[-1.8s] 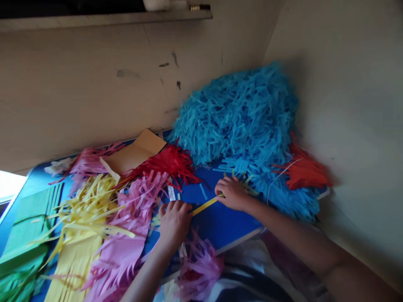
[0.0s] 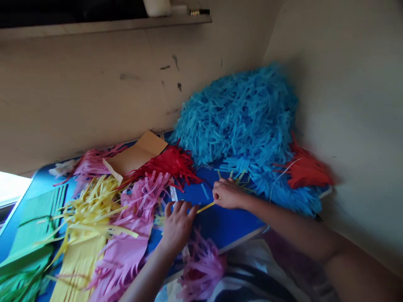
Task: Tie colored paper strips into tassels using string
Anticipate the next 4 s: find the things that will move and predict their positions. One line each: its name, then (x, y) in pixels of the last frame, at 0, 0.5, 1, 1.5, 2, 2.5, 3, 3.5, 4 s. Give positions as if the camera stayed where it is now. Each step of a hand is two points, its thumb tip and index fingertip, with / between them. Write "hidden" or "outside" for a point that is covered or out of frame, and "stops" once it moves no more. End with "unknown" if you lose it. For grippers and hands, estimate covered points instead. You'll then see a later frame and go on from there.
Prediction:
yellow fringed paper tassel: (205, 207) (205, 207) (212, 267) (194, 283) (154, 284) (185, 267) (194, 258) (199, 238) (194, 241)
left hand: (193, 211)/(198, 208) (202, 212)/(203, 216) (190, 242)/(197, 242) (187, 254)/(191, 250) (144, 241)/(146, 241) (191, 229)/(193, 231) (198, 232)/(200, 236) (199, 235)/(202, 238) (201, 237)/(202, 234)
right hand: (216, 199)/(218, 200) (206, 206)/(211, 209) (197, 246)/(202, 241) (185, 254)/(190, 246) (201, 204)/(197, 201) (199, 225)/(200, 224) (204, 228)/(206, 225) (206, 231)/(206, 232) (210, 228)/(211, 228)

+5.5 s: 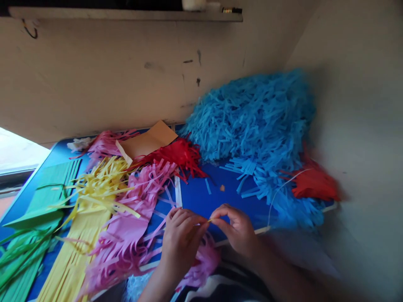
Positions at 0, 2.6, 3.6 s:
yellow fringed paper tassel: (205, 224) hidden (200, 253)
white string: (286, 182) (255, 172) (203, 214)
right hand: (212, 218)/(212, 222) (250, 184)/(246, 190) (209, 215)/(208, 225)

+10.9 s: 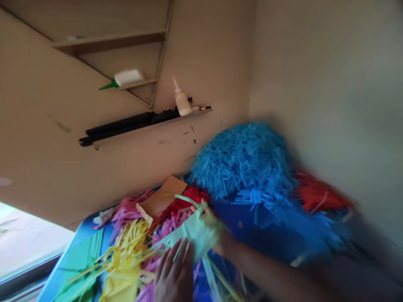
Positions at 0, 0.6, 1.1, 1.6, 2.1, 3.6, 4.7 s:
green fringed paper sheet: (192, 235) (223, 238) (225, 242) (227, 241) (227, 239) (227, 233) (225, 231)
left hand: (183, 263)/(196, 243) (226, 262)/(236, 250) (215, 246)/(216, 251) (215, 239)/(213, 247) (217, 240)/(217, 237) (217, 237)/(215, 244) (215, 241)/(216, 245)
right hand: (205, 211)/(196, 207) (245, 262)/(232, 245) (234, 234)/(237, 238) (235, 230)/(237, 232) (235, 228)/(237, 225) (236, 226)/(241, 226) (234, 225)/(236, 226)

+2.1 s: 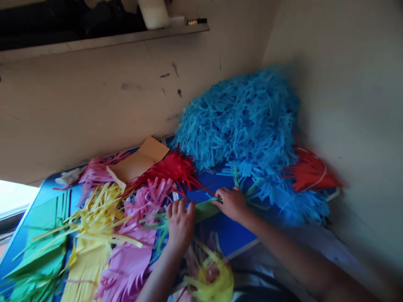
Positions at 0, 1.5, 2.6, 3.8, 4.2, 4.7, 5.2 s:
green fringed paper sheet: (205, 209) (206, 204) (204, 202) (201, 202) (203, 204) (201, 204) (199, 202)
right hand: (215, 199)/(217, 196) (216, 197)/(221, 198) (215, 196)/(216, 197) (205, 201)/(206, 200) (210, 199)/(212, 199) (212, 197)/(214, 196) (203, 201)/(206, 204)

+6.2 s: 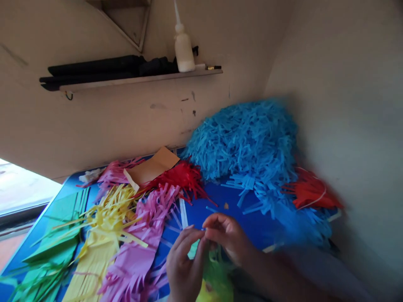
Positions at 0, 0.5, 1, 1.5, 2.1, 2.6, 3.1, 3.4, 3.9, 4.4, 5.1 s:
green fringed paper sheet: (213, 256) (197, 233) (203, 245) (188, 265) (201, 258) (207, 255) (211, 254) (213, 250) (216, 249) (222, 248) hidden
left hand: (204, 238)/(206, 236) (200, 241)/(204, 240) (202, 242)/(205, 247) (182, 227)/(182, 236) (199, 224)/(199, 228) (206, 224)/(207, 227) (210, 229)/(212, 232) (213, 235)/(214, 235) (213, 239)/(214, 238) (216, 238)/(221, 239) unknown
right hand: (205, 234)/(205, 231) (209, 234)/(207, 232) (210, 235)/(207, 237) (217, 184)/(214, 186) (213, 202)/(210, 203) (214, 215)/(211, 213) (215, 225)/(217, 223) (218, 229)/(217, 229) (220, 232)/(220, 234) (225, 233)/(224, 236) (281, 209)/(279, 205)

